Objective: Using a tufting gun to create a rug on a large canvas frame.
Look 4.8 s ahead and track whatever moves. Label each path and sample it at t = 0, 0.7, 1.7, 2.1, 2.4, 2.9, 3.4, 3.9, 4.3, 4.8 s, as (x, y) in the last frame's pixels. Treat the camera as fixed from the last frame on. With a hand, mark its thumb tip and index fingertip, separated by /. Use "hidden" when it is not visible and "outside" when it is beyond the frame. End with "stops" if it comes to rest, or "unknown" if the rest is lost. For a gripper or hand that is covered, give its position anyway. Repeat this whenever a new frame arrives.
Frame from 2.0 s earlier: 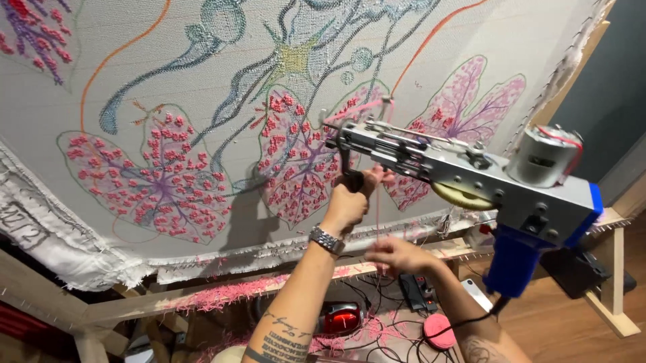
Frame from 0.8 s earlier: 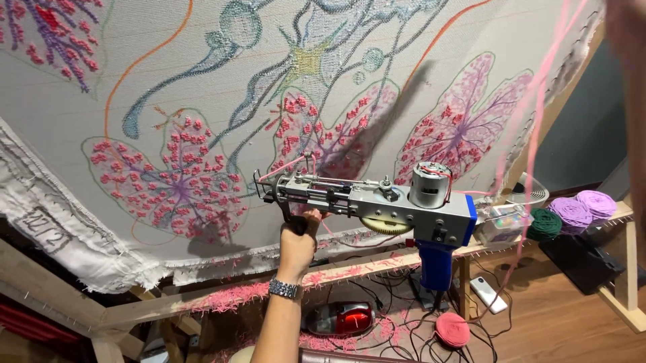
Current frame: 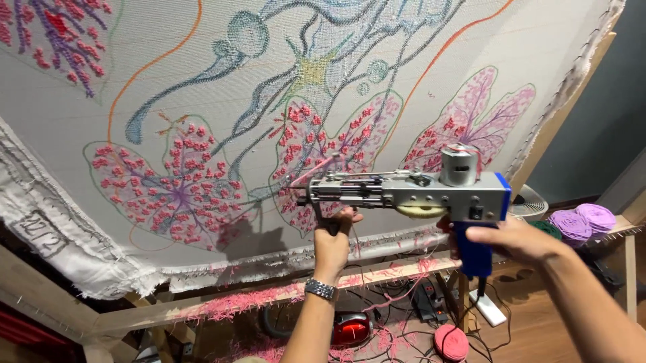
silver and blue tufting gun: (424, 197) (548, 206) (549, 207) (547, 210) (547, 212) (519, 208) (494, 203) (475, 195) (468, 189) (456, 183)
left hand: (347, 214)/(350, 212) (363, 149)/(353, 142) (368, 141)/(356, 135) (363, 145)/(359, 145) (368, 129)/(361, 120) (351, 124)/(347, 124) (360, 137)/(356, 133) (364, 172)/(359, 172) (372, 176)/(368, 177) (391, 196)/(388, 189)
right hand: (472, 248)/(452, 224) (556, 262)/(542, 257) (560, 267)/(543, 256) (559, 273)/(550, 270) (562, 274)/(553, 270) (536, 270)/(533, 261) (510, 264)/(511, 251) (494, 253)/(499, 245) (485, 246)/(489, 238) (470, 237)/(473, 226)

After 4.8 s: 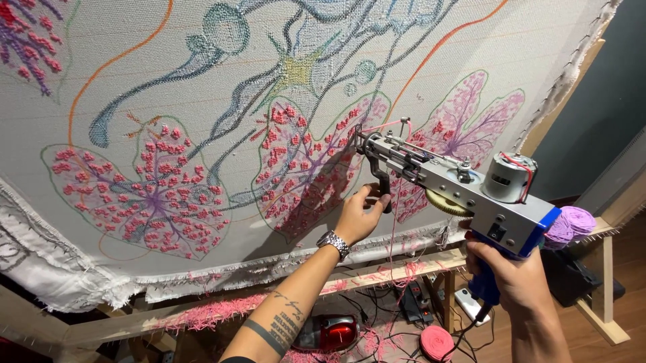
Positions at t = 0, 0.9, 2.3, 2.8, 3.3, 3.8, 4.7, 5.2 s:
silver and blue tufting gun: (456, 187) (420, 171) (527, 202) (527, 200) (523, 202) (522, 205) (514, 209) (512, 212)
left hand: (389, 198)/(384, 191) (374, 178)/(369, 169) (373, 155)/(365, 149) (350, 126)/(348, 124) (346, 135)/(341, 131) (337, 129)/(336, 128) (351, 145)/(346, 145) (351, 136)/(345, 133)
right hand: (471, 243)/(474, 232) (426, 230)/(431, 226) (537, 277)/(533, 259) (542, 277)/(544, 262) (537, 277)/(539, 267) (539, 282)/(540, 265) (535, 284)/(536, 268) (534, 286)/(537, 267)

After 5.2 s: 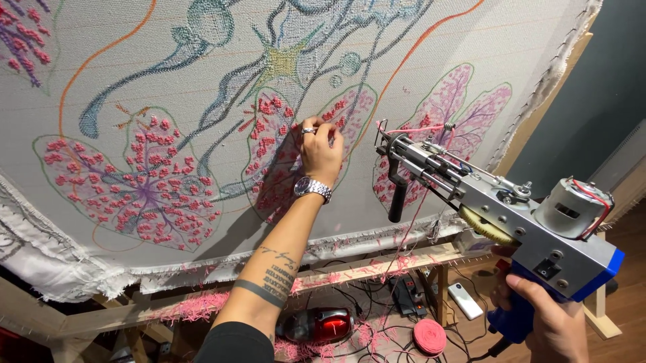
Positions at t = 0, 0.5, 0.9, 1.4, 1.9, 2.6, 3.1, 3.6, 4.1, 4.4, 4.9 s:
silver and blue tufting gun: (495, 206) (487, 208) (477, 207) (463, 205) (468, 205) (471, 205) (474, 208) (454, 201) (458, 201) (453, 199) (410, 185)
pink yarn strand: (410, 228) (410, 228) (398, 227) (382, 225) (384, 226) (385, 225) (384, 227) (379, 223) (380, 219) (377, 218) (376, 212)
left hand: (339, 132)/(333, 129) (345, 147)/(338, 150) (397, 198)/(395, 185) (395, 196)/(398, 202) (400, 201)/(402, 205) (398, 204)/(407, 202) (403, 205)/(409, 208) (398, 196)/(400, 202) (399, 194)/(400, 200) (394, 194)/(397, 196) (378, 177)/(374, 178)
right hand: (514, 278)/(518, 259) (510, 278)/(512, 262) (501, 273)/(496, 261) (485, 270)/(480, 266) (492, 270)/(490, 265) (496, 272)/(491, 257) (498, 273)/(495, 269) (475, 266)/(469, 259) (477, 264)/(472, 257) (470, 260)/(466, 254) (420, 238)/(425, 228)

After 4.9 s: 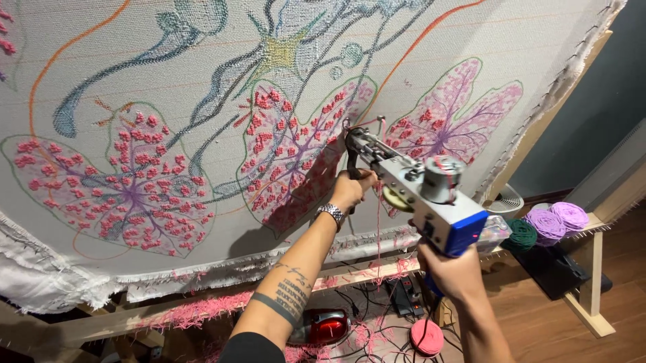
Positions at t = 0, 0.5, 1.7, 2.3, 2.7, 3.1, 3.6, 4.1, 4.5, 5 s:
silver and blue tufting gun: (412, 188) (411, 181) (493, 212) (489, 214) (490, 216) (484, 217) (481, 210) (463, 202) (435, 189) (431, 181)
pink yarn strand: (378, 220) (377, 215) (405, 236) (400, 239) (396, 240) (399, 243) (397, 236) (389, 233) (379, 222) (380, 214)
left hand: (378, 178)/(374, 179) (376, 174)/(373, 175) (421, 208)/(421, 209) (410, 207)/(422, 207) (407, 220)/(411, 224) (414, 222)/(415, 224) (412, 207)/(417, 211) (404, 196)/(409, 204) (395, 184)/(396, 191) (391, 177)/(393, 180)
right hand: (424, 246)/(429, 235) (423, 247)/(432, 233) (526, 289)/(521, 279) (524, 289)/(511, 269) (524, 294)/(505, 269) (516, 294)/(496, 270) (510, 286)/(495, 272) (488, 274)/(478, 264) (454, 255)/(453, 255) (446, 248)/(439, 239)

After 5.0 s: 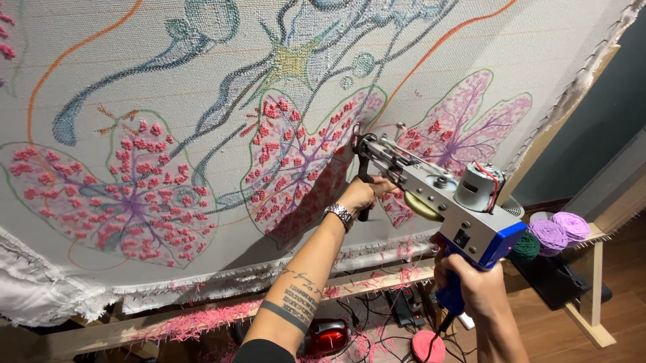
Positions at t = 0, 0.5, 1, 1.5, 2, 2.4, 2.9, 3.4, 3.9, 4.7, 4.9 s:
silver and blue tufting gun: (434, 192) (458, 206) (517, 227) (540, 221) (529, 227) (503, 229) (506, 230) (502, 226) (478, 219) (451, 203) (422, 196)
pink yarn strand: (383, 224) (389, 235) (411, 248) (457, 248) (457, 248) (423, 250) (423, 254) (416, 252) (400, 247) (391, 235) (381, 227)
left hand: (393, 186)/(395, 189) (408, 201)/(411, 201) (437, 210)/(441, 213) (363, 160)/(351, 153) (389, 192)/(380, 191) (426, 206)/(426, 210) (433, 221)/(434, 223) (428, 213)/(418, 222) (417, 205)/(420, 213) (399, 192)/(405, 197) (383, 181)/(379, 193)
right hand: (449, 259)/(443, 250) (485, 278)/(479, 264) (548, 314)/(532, 293) (553, 309)/(533, 284) (550, 313)/(539, 293) (535, 312)/(518, 292) (541, 313)/(516, 290) (537, 307)/(522, 288) (507, 292)/(498, 282) (471, 273)/(469, 264) (437, 260)/(439, 252)

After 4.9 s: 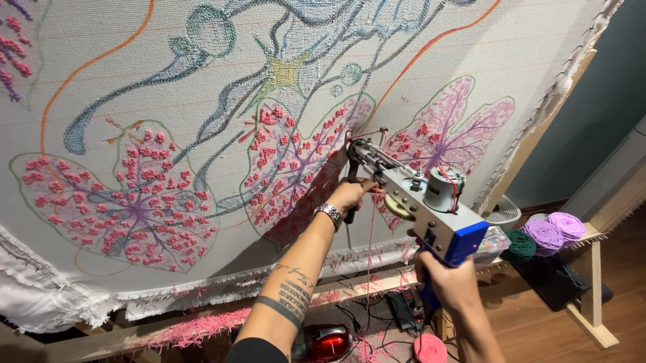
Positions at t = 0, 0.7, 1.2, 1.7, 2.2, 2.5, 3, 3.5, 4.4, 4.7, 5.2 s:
silver and blue tufting gun: (411, 195) (421, 192) (472, 208) (476, 209) (478, 216) (482, 217) (457, 206) (430, 193) (421, 195) (423, 193) (426, 186)
pink yarn strand: (371, 226) (371, 223) (393, 234) (396, 239) (392, 241) (398, 242) (387, 237) (379, 226) (376, 221) (377, 220) (380, 217)
left hand: (374, 183)/(371, 194) (379, 176)/(383, 187) (402, 203)/(417, 201) (412, 212)/(410, 216) (400, 212)/(417, 210) (404, 212)/(418, 210) (395, 205)/(404, 209) (388, 186)/(393, 194) (381, 184)/(381, 195) (381, 183)/(384, 192) (386, 177)/(390, 186)
right hand: (424, 254)/(427, 247) (427, 250)/(421, 239) (497, 278)/(489, 265) (502, 284)/(489, 265) (506, 290)/(489, 271) (512, 293)/(497, 274) (484, 276)/(470, 262) (444, 254)/(441, 248) (425, 255)/(413, 240) (427, 253)/(414, 239) (436, 250)/(428, 235)

